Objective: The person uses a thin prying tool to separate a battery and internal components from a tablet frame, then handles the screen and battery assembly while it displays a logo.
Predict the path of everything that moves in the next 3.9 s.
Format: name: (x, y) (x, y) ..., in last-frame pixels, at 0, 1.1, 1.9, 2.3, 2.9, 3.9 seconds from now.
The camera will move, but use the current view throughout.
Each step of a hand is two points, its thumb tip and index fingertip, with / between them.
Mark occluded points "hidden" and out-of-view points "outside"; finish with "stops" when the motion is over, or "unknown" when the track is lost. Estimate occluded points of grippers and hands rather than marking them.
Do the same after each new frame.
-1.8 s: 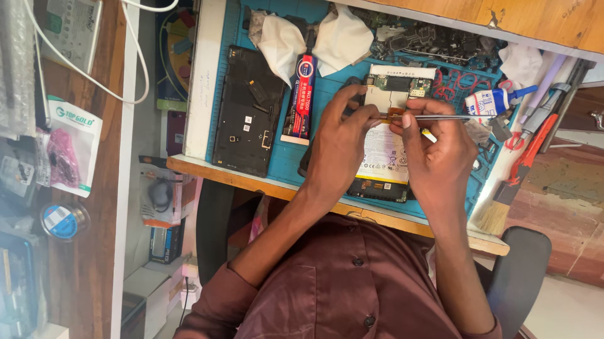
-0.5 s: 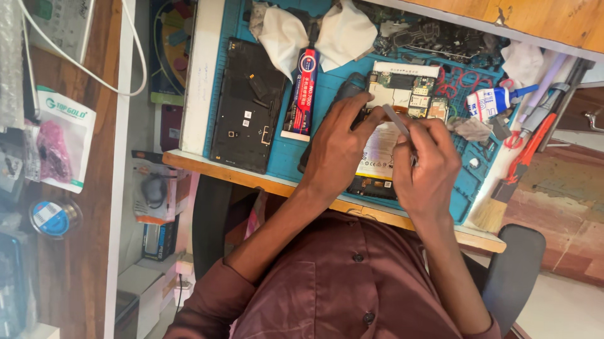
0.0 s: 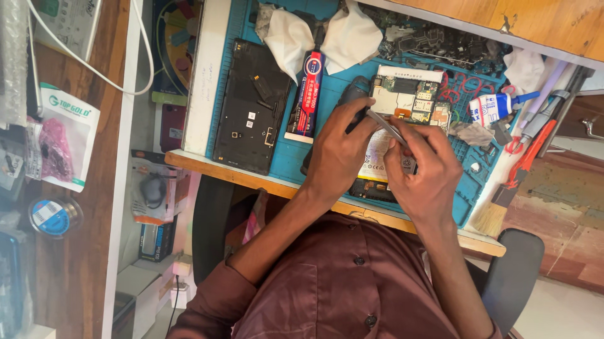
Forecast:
thin metal prying tool (tweezers): (393, 132) (391, 134) (404, 127) (403, 122) (401, 122) (399, 125)
left hand: (364, 134)/(378, 114) (366, 134)/(376, 119) (377, 124)/(377, 112) (375, 123)/(376, 113) (376, 121)/(380, 108) (371, 125)/(377, 110)

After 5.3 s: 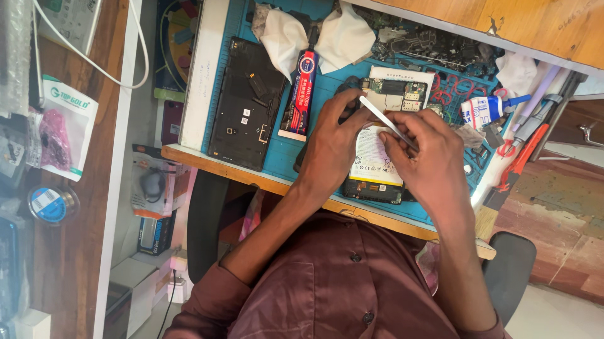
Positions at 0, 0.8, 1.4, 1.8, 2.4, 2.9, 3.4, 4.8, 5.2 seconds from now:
thin metal prying tool (tweezers): (389, 123) (393, 123) (388, 131) (380, 140) (378, 141) (387, 143) (382, 142) (393, 144) (393, 136)
left hand: (354, 133)/(374, 111) (352, 132)/(374, 114) (354, 133)/(371, 120) (348, 149)/(366, 127) (347, 147)/(363, 121) (369, 125)/(373, 105) (365, 118)/(367, 109) (361, 134)/(368, 114) (363, 131)/(368, 114)
right hand: (384, 138)/(389, 117) (386, 132)/(393, 114) (389, 140)/(386, 126) (389, 146)/(382, 128) (387, 150)/(373, 126) (395, 147)/(384, 128) (389, 147)/(379, 123) (390, 148)/(387, 123) (379, 144)/(383, 121)

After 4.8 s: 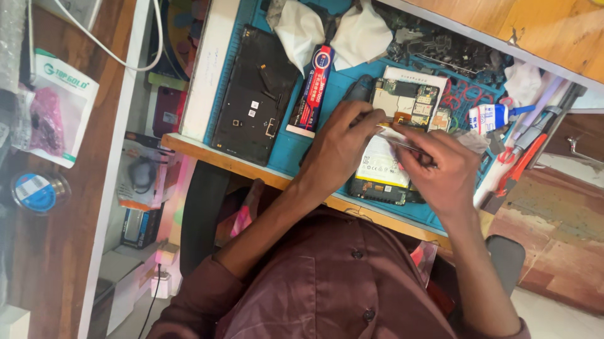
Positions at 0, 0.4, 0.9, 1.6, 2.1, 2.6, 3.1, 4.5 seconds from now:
thin metal prying tool (tweezers): (404, 145) (404, 137) (420, 124) (421, 126) (421, 125) (421, 125) (417, 130) (388, 140)
left hand: (373, 133)/(383, 113) (374, 130)/(382, 113) (376, 124)/(375, 114) (367, 132)/(384, 113) (376, 125)/(375, 115) (367, 134)/(388, 118) (365, 135)/(382, 123) (360, 140)/(375, 118)

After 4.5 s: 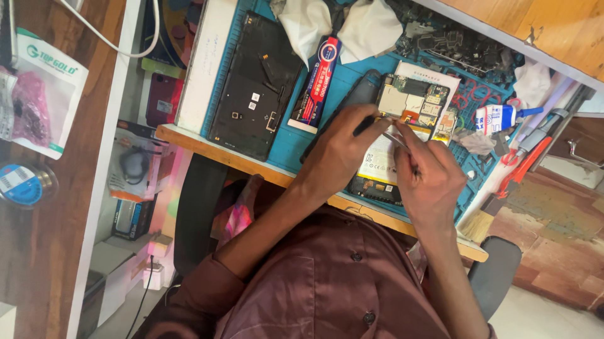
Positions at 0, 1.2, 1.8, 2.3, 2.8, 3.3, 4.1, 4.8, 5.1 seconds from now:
thin metal prying tool (tweezers): (398, 141) (408, 146) (415, 147) (420, 146) (414, 141) (397, 140) (394, 143) (408, 144) (406, 145)
left hand: (368, 139)/(386, 118) (381, 124)/(385, 114) (389, 124)/(394, 115) (385, 122)/(388, 114) (376, 127)/(388, 111) (366, 134)/(389, 109) (373, 137)/(392, 109) (368, 136)/(390, 111) (370, 132)/(391, 109)
right hand: (403, 147)/(402, 120) (401, 147)/(408, 123) (405, 148)/(412, 122) (403, 146)/(413, 125) (401, 147)/(410, 120) (404, 152)/(405, 122) (396, 149)/(402, 112) (396, 143)/(407, 117) (394, 146)/(407, 120)

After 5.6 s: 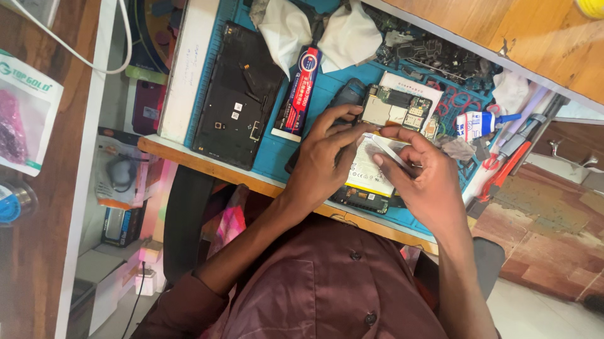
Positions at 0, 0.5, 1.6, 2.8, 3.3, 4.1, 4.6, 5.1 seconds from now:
thin metal prying tool (tweezers): (392, 154) (393, 157) (391, 157) (391, 161) (391, 159) (391, 160) (388, 164) (373, 166)
right hand: (376, 159)/(383, 133) (376, 159)/(384, 131) (377, 159)/(385, 132) (374, 161)/(386, 130) (375, 162)/(386, 127) (374, 164)/(386, 128) (379, 168)/(388, 130) (372, 176)/(385, 132)

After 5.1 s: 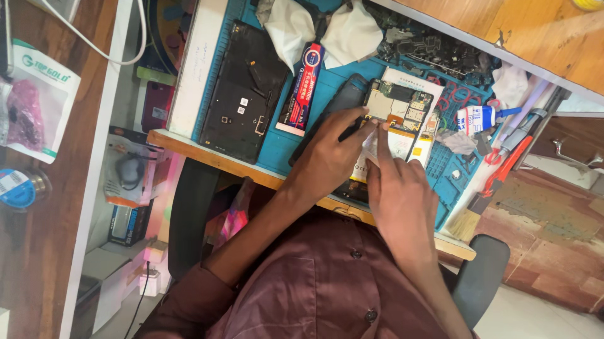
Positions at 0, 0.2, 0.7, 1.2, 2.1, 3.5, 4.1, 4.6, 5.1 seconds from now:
thin metal prying tool (tweezers): (374, 159) (383, 164) (391, 163) (398, 167) (397, 153) (405, 143) (404, 142) (400, 146) (440, 101)
left hand: (357, 141)/(373, 119) (368, 136)/(374, 117) (365, 135)/(374, 119) (367, 131)/(369, 116) (363, 132)/(373, 118) (366, 132)/(373, 117) (366, 126)/(368, 119) (366, 127)/(367, 118) (376, 148)/(368, 117)
right hand: (372, 169)/(385, 125) (371, 161)/(388, 123) (368, 165)/(383, 122) (371, 160)/(389, 123) (375, 156)/(387, 124) (383, 151)/(384, 125) (381, 152)/(381, 124) (379, 157)/(380, 126) (427, 109)/(432, 94)

